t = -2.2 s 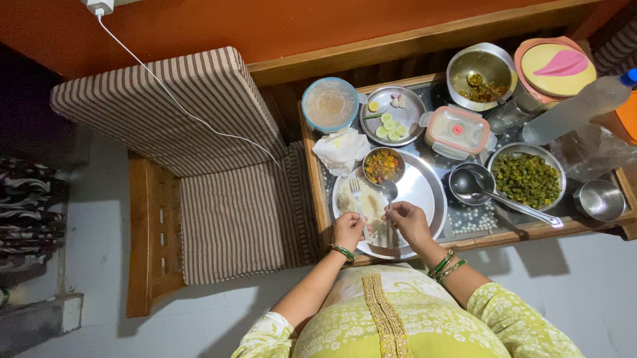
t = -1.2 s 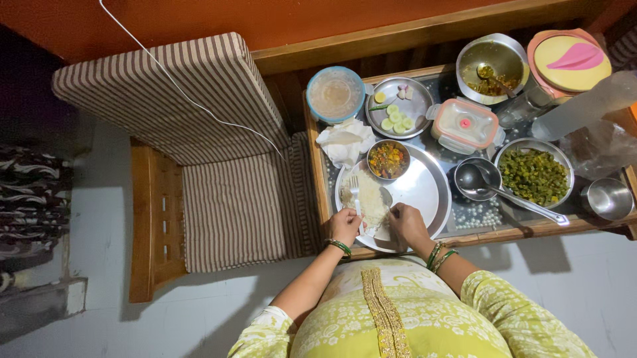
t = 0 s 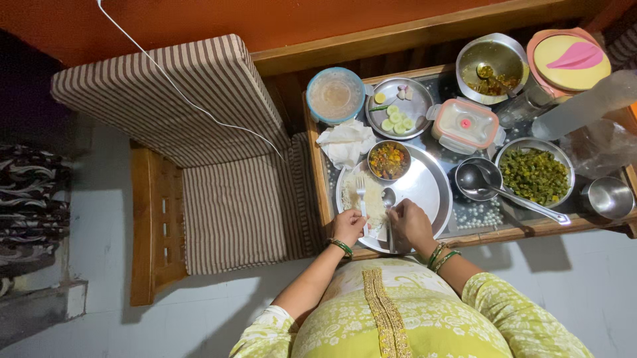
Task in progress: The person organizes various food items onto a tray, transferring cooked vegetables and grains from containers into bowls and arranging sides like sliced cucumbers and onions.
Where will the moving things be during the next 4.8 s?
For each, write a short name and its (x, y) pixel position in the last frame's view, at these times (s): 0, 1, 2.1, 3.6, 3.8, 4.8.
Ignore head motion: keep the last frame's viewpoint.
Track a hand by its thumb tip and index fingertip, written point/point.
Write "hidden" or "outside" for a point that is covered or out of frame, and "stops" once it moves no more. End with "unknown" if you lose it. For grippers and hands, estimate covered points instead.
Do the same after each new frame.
steel fork: (362, 202) (383, 208) (380, 204) hidden hidden hidden
left hand: (365, 218)/(367, 218) (356, 205)/(349, 187) (366, 203)/(354, 187) (339, 141)/(339, 134) (343, 151)/(345, 139) (342, 162)/(350, 144)
right hand: (389, 212)/(396, 213) (385, 221)/(390, 218) (384, 218)/(386, 212) (370, 139)/(370, 138) (369, 128)/(370, 126) (382, 135)/(380, 126)

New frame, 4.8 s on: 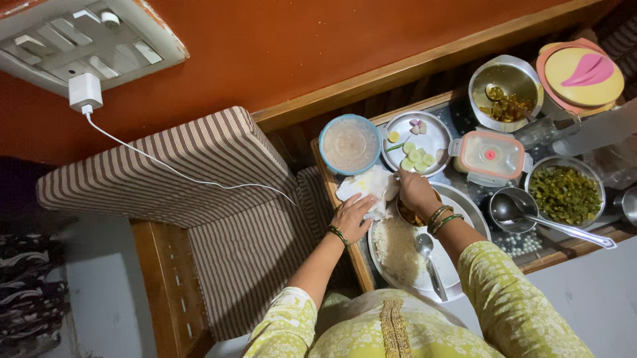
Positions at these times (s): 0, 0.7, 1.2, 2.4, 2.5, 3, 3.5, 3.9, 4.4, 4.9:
left hand: (369, 221)/(374, 201) (357, 202)/(353, 197) (358, 197)/(357, 202) (358, 206)/(346, 207) (357, 206)/(345, 207) (353, 207)/(342, 205) (350, 204)/(338, 204) (338, 170)/(323, 165) (342, 169)/(328, 160) (343, 167)/(328, 159)
right hand: (403, 183)/(399, 173) (385, 186)/(382, 180) (388, 194)/(383, 180) (379, 154)/(381, 158) (380, 155)/(380, 161) (382, 157)/(382, 163) (386, 159)/(384, 168) (379, 172)/(379, 175) stops

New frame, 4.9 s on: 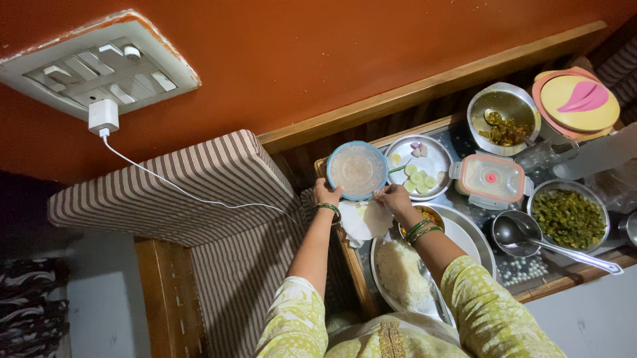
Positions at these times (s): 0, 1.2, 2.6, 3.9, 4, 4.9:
left hand: (342, 186)/(327, 178) (341, 187)/(323, 178) (339, 182)/(328, 170) (383, 192)/(380, 162) (383, 192)/(380, 162) (378, 191)/(378, 161)
right hand: (374, 190)/(378, 195) (375, 190)/(378, 195) (389, 170)/(391, 161) (373, 143)/(367, 143) (373, 144)/(367, 144) (368, 137)/(368, 139)

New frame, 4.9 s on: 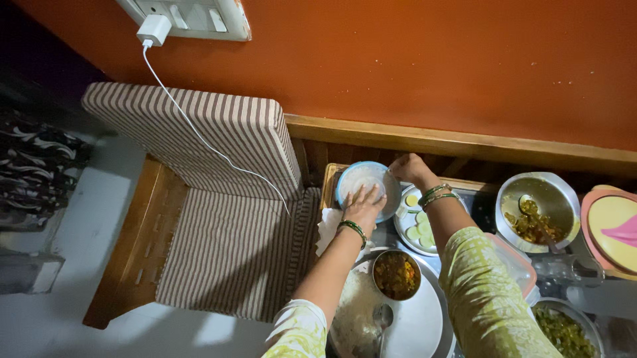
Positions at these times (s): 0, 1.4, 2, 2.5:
left hand: (370, 225)/(385, 197) (351, 200)/(334, 190) (354, 201)/(347, 193) (353, 202)/(345, 194)
right hand: (391, 168)/(391, 170) (356, 155)/(360, 157) (349, 158)/(361, 156) (347, 154)/(359, 157)

